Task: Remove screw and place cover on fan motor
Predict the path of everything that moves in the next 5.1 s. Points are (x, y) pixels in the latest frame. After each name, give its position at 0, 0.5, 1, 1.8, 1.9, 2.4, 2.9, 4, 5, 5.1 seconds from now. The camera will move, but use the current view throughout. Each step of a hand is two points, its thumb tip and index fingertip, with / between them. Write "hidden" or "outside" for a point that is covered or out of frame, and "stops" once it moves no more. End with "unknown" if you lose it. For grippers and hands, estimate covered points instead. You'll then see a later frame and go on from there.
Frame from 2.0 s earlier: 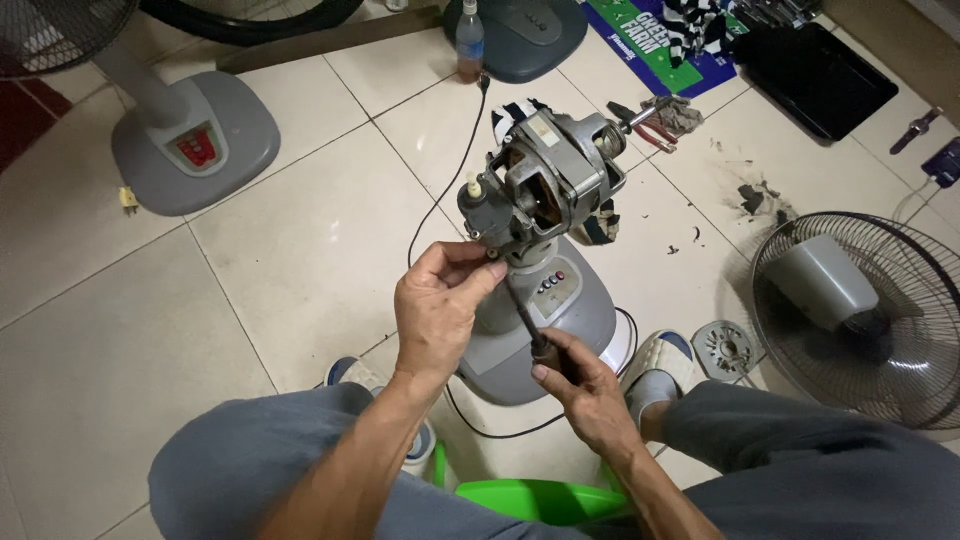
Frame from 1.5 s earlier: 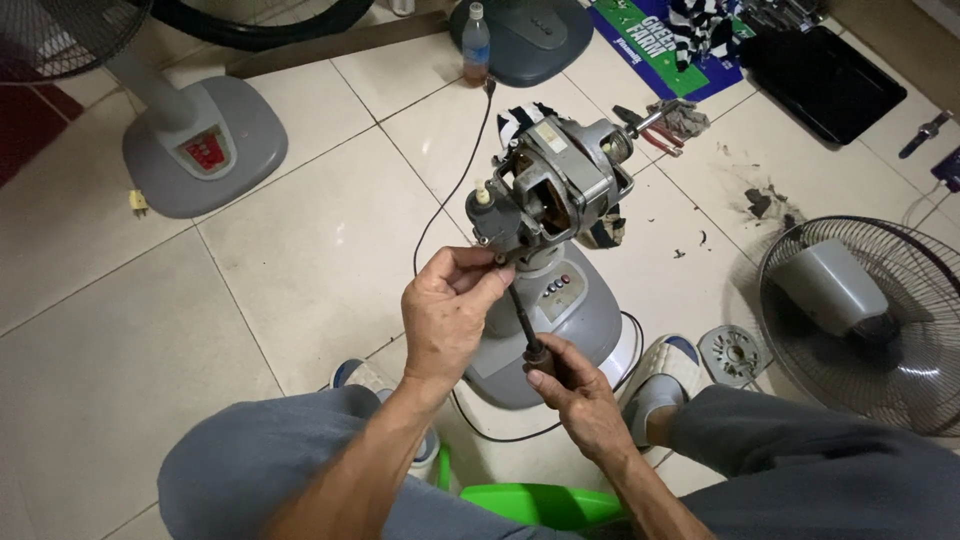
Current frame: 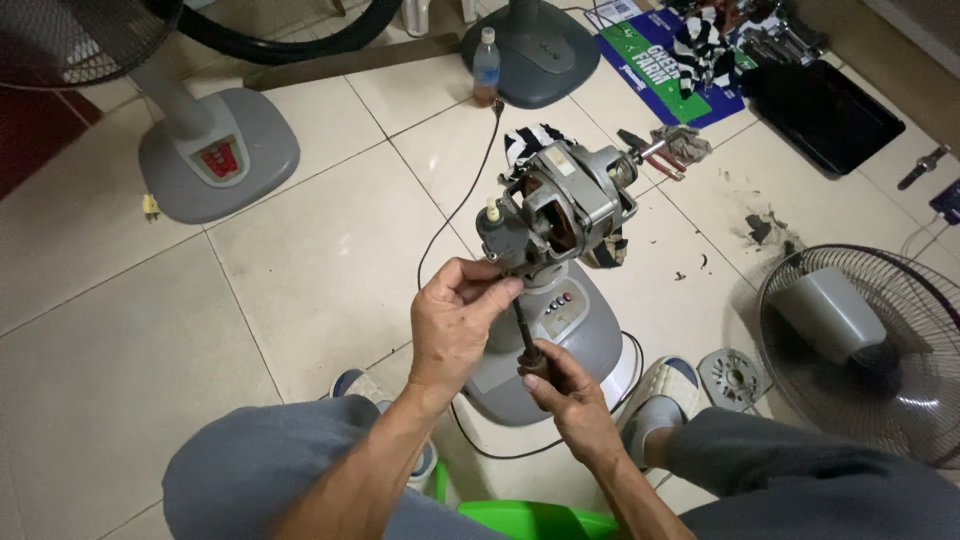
wooden-handled screwdriver: (530, 347) (523, 345) (519, 343) (519, 340) (519, 341) (516, 341) (519, 335) stops
right hand: (528, 380)/(529, 344) (520, 372)/(519, 339) (516, 372)/(510, 338) (516, 364)/(515, 333) (514, 365)/(516, 332) (514, 363)/(513, 329) (514, 348)/(511, 320) stops

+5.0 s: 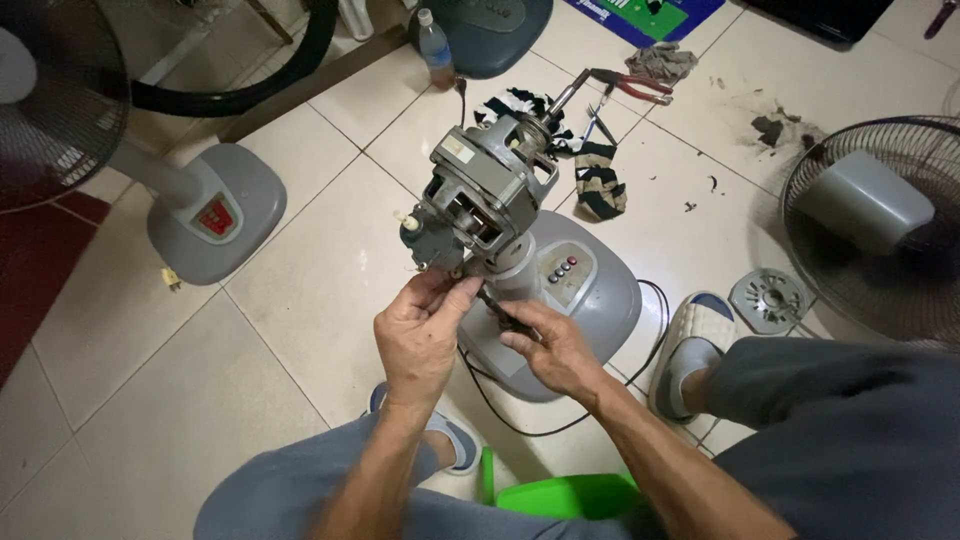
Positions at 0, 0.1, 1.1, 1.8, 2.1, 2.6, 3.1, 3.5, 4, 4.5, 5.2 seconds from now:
wooden-handled screwdriver: (501, 315) (501, 314) (504, 319) (498, 316) (493, 320) (492, 312) (496, 316) (487, 312) (487, 308) (492, 295) hidden
right hand: (503, 332)/(493, 305) (502, 332)/(492, 305) (499, 333)/(489, 306) (491, 330)/(489, 309) (489, 332)/(482, 316) (479, 326)/(488, 309) (476, 322)/(485, 309) (480, 323)/(482, 324) (476, 318)/(491, 322) (481, 301)/(486, 305) (481, 291)/(484, 304)

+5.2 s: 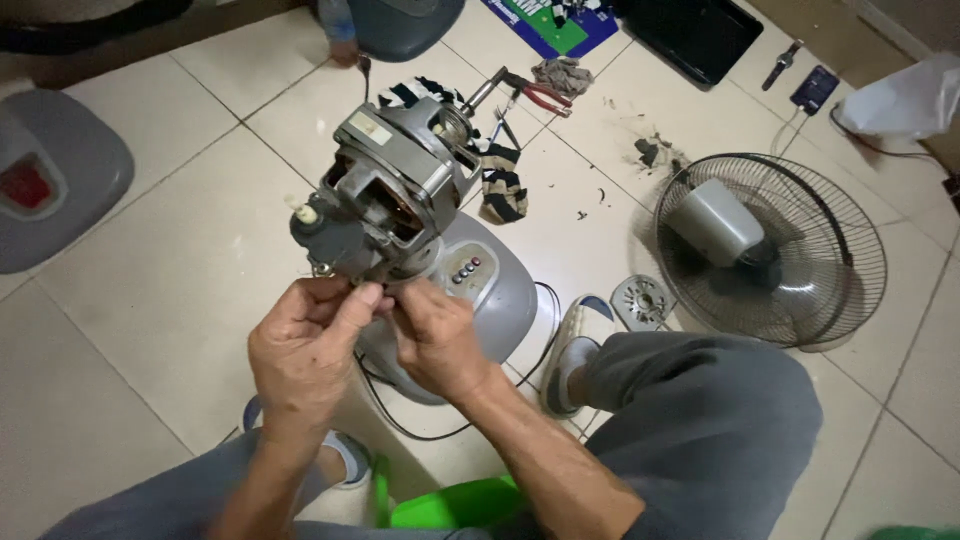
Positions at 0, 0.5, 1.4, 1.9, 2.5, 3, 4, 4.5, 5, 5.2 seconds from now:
left hand: (377, 287)/(363, 287) (385, 289)/(369, 287) (388, 290)/(377, 287) (385, 285)/(374, 279) (382, 282)/(377, 280) (382, 284)/(375, 281) (374, 277)/(374, 271) (390, 297)/(377, 286) stops
right hand: (384, 298)/(387, 313) (387, 307)/(389, 308) (390, 319)/(390, 323) (392, 304)/(395, 313) (389, 312)/(390, 322) (387, 312)/(386, 312) (389, 312)/(399, 313) (392, 315)/(400, 319) (382, 314)/(402, 317) (372, 318)/(389, 324)

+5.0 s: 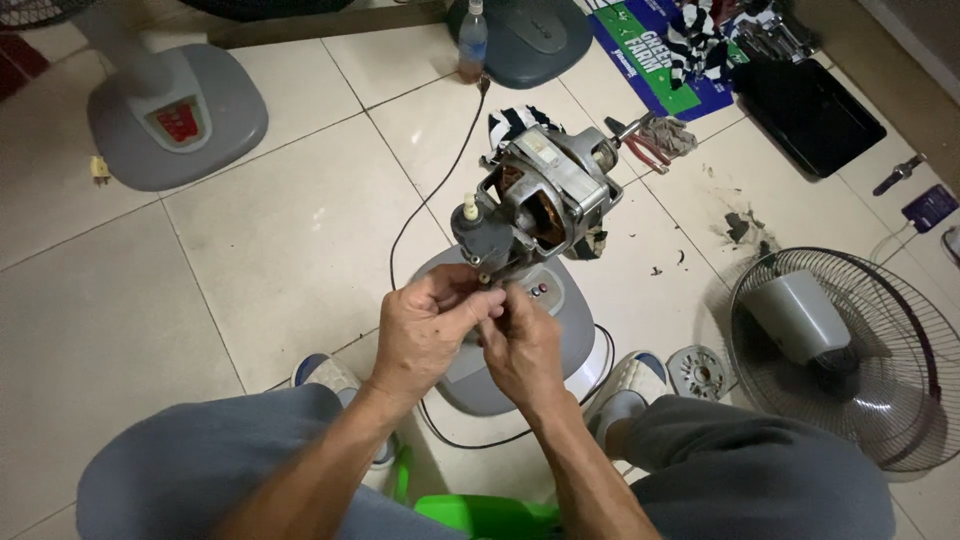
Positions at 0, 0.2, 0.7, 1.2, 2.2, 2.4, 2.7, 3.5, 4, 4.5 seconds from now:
wooden-handled screwdriver: hidden hidden hidden hidden hidden hidden hidden (528, 358) (562, 351) (634, 386)
small screw: hidden hidden hidden hidden hidden hidden hidden (507, 316) (505, 312) (562, 334)
left hand: (507, 292)/(498, 282) (499, 290)/(494, 282) (501, 288)/(499, 289) (503, 290)/(506, 298) (485, 281)/(498, 291) (496, 283)/(502, 289) (493, 298)/(495, 307) (501, 319)/(504, 313) (497, 311)/(506, 322) (527, 338)/(544, 352)
right hand: (473, 312)/(490, 319) (464, 313)/(478, 323) (479, 319)/(485, 324) (484, 319)/(487, 322) (485, 318)/(475, 322) (488, 309)/(490, 307) (502, 310)/(499, 310) (513, 322)/(508, 302) (515, 320)/(514, 305) (604, 373)/(585, 327)

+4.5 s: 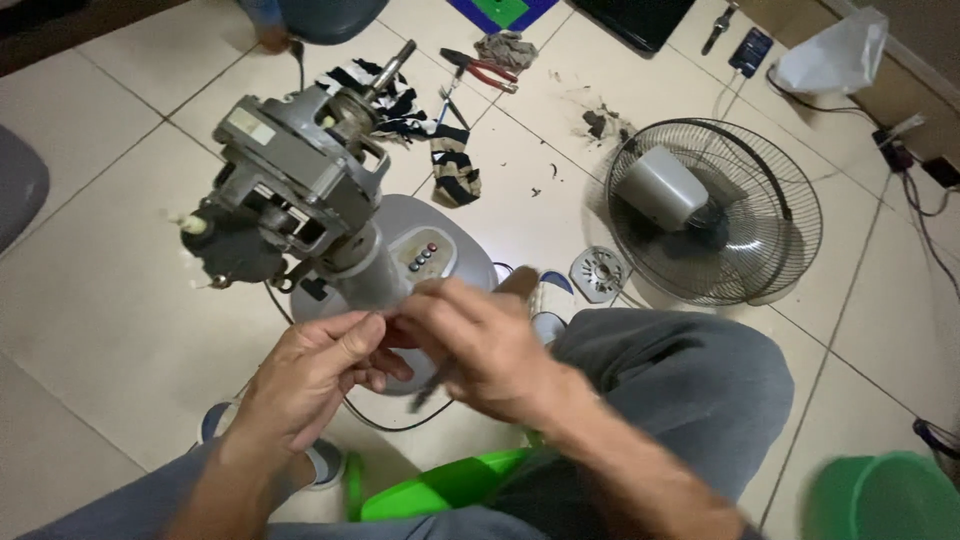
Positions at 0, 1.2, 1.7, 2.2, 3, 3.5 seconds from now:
wooden-handled screwdriver: (477, 337) (577, 225) (554, 255) (549, 265) stops
metal fan motor: (293, 180) hidden hidden (286, 217) (294, 178) (285, 152)
small screw: (389, 314) hidden (541, 199) (541, 199) hidden hidden
right hand: (447, 335)/(407, 299) (555, 208)/(552, 207) (529, 230)/(529, 237) (529, 236)/(534, 220) (403, 151)/(409, 62) (436, 196)/(433, 168)

